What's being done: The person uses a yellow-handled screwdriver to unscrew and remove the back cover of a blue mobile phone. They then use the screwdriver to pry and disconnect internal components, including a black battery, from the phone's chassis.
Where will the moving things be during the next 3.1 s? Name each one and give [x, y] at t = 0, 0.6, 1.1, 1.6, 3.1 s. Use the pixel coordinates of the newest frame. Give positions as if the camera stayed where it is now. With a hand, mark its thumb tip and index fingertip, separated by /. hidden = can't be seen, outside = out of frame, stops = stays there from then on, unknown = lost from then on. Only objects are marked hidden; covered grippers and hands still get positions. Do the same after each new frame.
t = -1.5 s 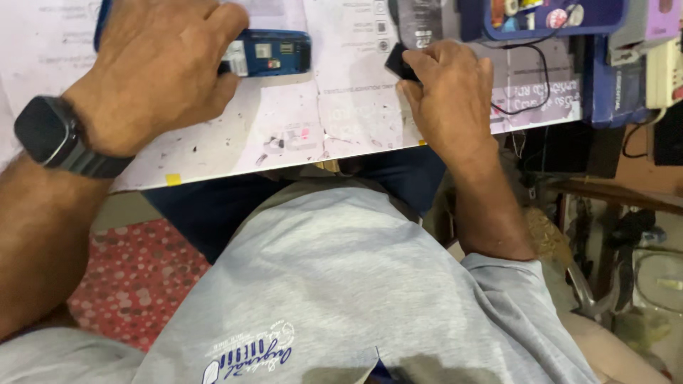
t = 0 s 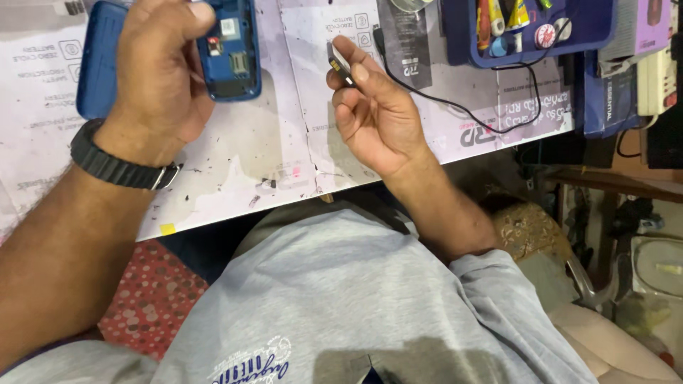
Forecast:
blue mobile phone: [227, 34] [255, 50] [252, 48] [251, 56] [247, 38]
black phone battery: [341, 66] [343, 78] [334, 85] [296, 82] [242, 70]
left hand: [204, 16]/[208, 36] [245, 46]/[267, 27] [236, 47]/[264, 18] outside/[268, 34] outside/[267, 33]
right hand: [362, 64]/[338, 35] [360, 70]/[347, 55] [347, 86]/[331, 54] [299, 89]/[296, 55] [256, 56]/[276, 19]

